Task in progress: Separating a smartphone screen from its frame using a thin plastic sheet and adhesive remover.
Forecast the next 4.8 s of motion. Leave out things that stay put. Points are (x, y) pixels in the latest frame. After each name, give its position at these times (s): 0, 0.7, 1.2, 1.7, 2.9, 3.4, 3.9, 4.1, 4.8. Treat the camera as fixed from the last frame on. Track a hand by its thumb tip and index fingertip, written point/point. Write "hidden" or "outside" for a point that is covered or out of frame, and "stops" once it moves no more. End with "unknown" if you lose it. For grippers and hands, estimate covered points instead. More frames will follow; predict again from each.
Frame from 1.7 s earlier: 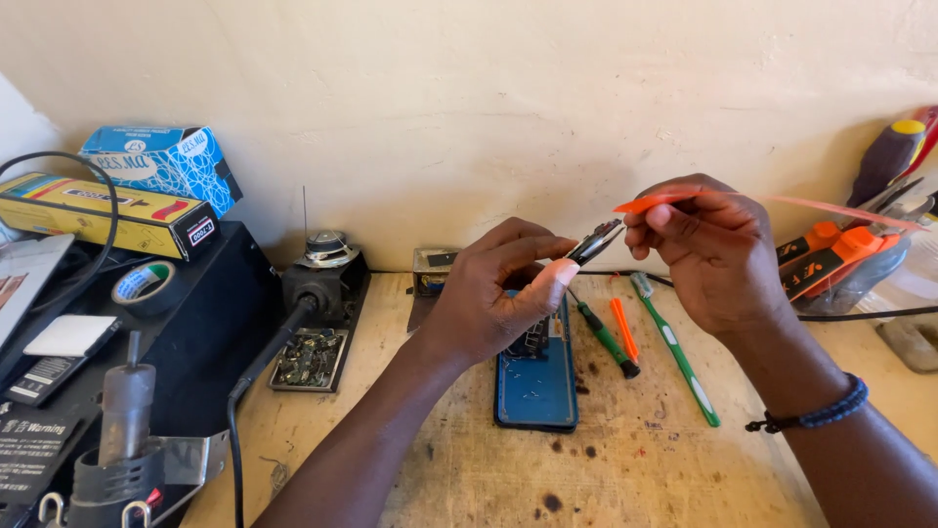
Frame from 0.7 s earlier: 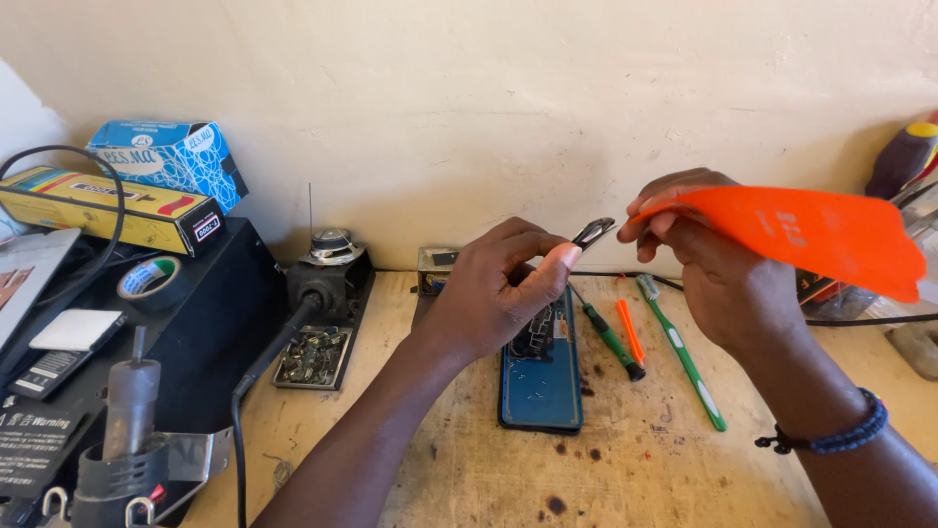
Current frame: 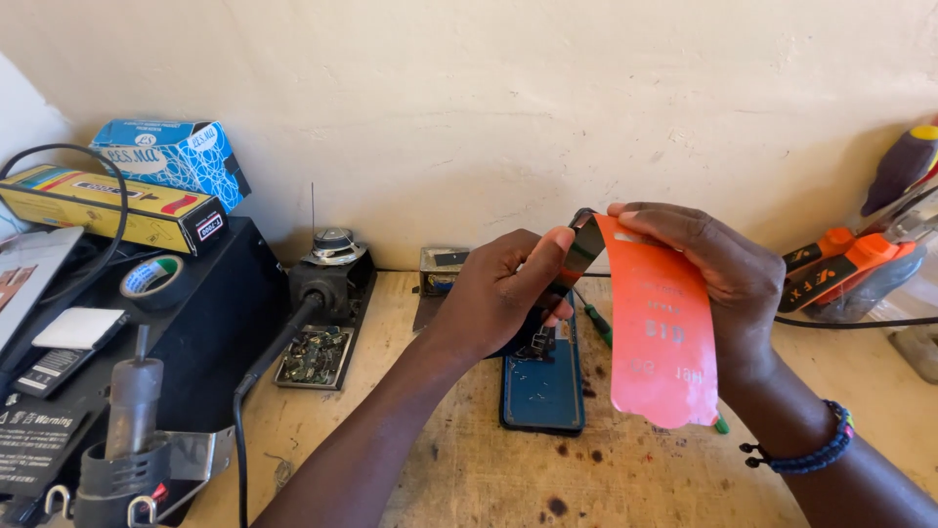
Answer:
black smartphone (screen and frame): (566, 273) (566, 272) (568, 270) (568, 271) (574, 275) (571, 273) (574, 270) (580, 261) (589, 258)
thin orange plastic sheet: (660, 320) (655, 326) (658, 323) (659, 324) (727, 297) (663, 333) (664, 333) (699, 327) (723, 310)
left hand: (566, 241)/(558, 285) (565, 236)/(565, 280) (566, 237)/(566, 280) (567, 237)/(570, 279) (570, 242)/(564, 282) (568, 243)/(572, 278) (569, 242)/(569, 283) (573, 244)/(576, 284) (583, 253)/(584, 298)
right hand: (635, 248)/(627, 222) (631, 249)/(631, 223) (632, 247)/(630, 221) (633, 248)/(628, 222) (638, 230)/(638, 212) (634, 258)/(635, 226) (641, 259)/(638, 228) (649, 278)/(634, 240) (655, 249)/(669, 265)

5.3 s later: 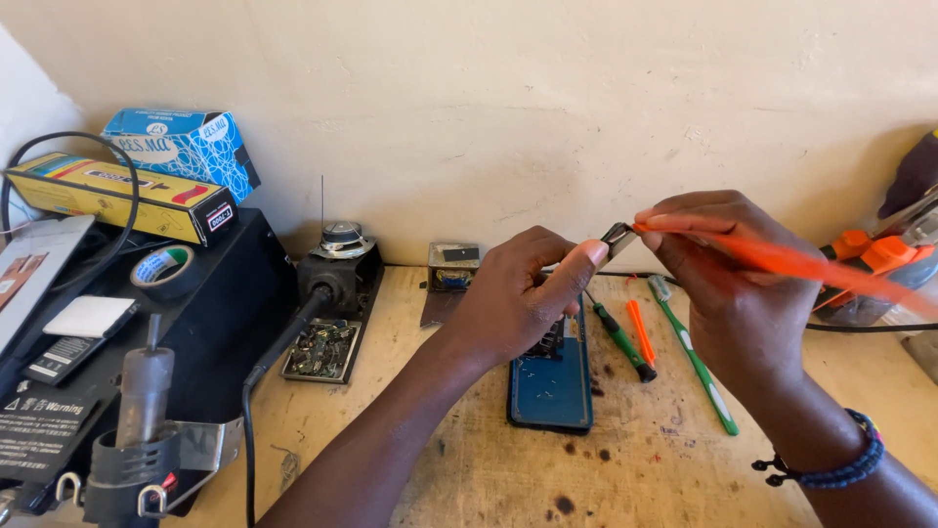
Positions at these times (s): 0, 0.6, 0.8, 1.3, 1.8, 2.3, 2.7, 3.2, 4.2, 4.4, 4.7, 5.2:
black smartphone (screen and frame): (604, 252) (608, 256) (610, 256) (611, 254) (617, 265) (609, 259) (613, 264) (597, 278) (602, 269) (602, 268) (601, 266) (595, 261)
thin orange plastic sheet: (784, 261) (818, 249) (825, 251) (836, 214) (870, 180) (829, 185) (811, 226) (733, 331) (819, 304) (812, 298) (815, 293) (833, 217)
left hand: (596, 248)/(600, 284) (596, 247)/(573, 307) (600, 250)/(587, 304) (597, 264)/(604, 286) (594, 283)/(614, 267) (582, 276)/(612, 257) (584, 275)/(618, 265) (590, 292)/(604, 267) (593, 282)/(602, 265) (590, 281)/(607, 274) (596, 273)/(602, 295) (580, 255)/(589, 301)
right hand: (646, 228)/(648, 228) (657, 233)/(658, 227) (663, 236)/(661, 227) (684, 225)/(685, 215) (694, 228)/(685, 219) (653, 254)/(658, 244) (646, 273)/(665, 248) (666, 276)/(650, 256) (772, 280)/(659, 263) (754, 272)/(662, 259) (728, 263)/(661, 248) (674, 222)/(699, 206)

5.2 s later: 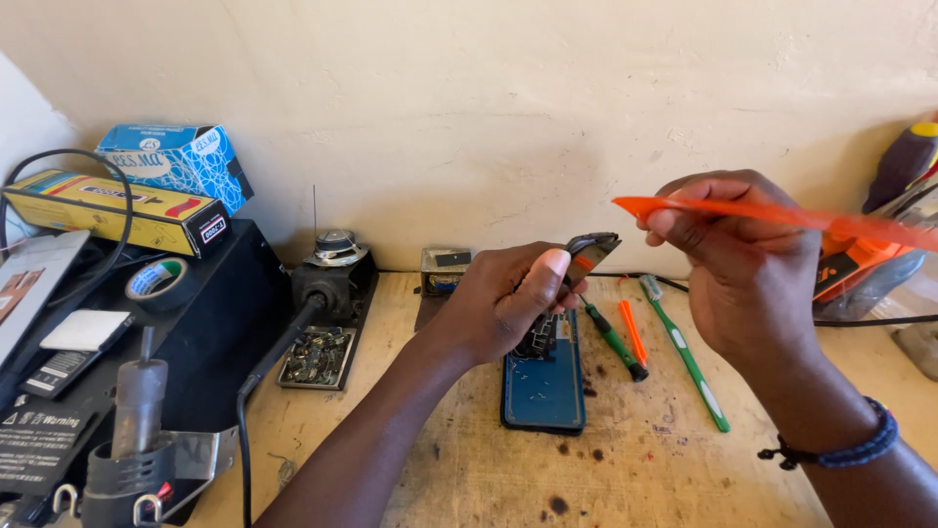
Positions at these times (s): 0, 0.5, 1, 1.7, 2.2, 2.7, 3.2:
black smartphone (screen and frame): (577, 264) (565, 254) (557, 250) (561, 251) (572, 263) (577, 262) (570, 248)
thin orange plastic sheet: (777, 219) (706, 338) (657, 205) (622, 278) stops
left hand: (560, 258)/(574, 303) (543, 257)/(579, 261) (536, 246)/(568, 272) (560, 267)/(569, 232) (567, 281)/(579, 236) (568, 279)/(588, 248) (554, 260)/(586, 245)
right hand: (654, 223)/(677, 207) (673, 261)/(662, 243) (681, 261)/(668, 248) (592, 272)/(592, 215) (589, 285)/(607, 235) (588, 285)/(616, 245) (604, 266)/(615, 227)

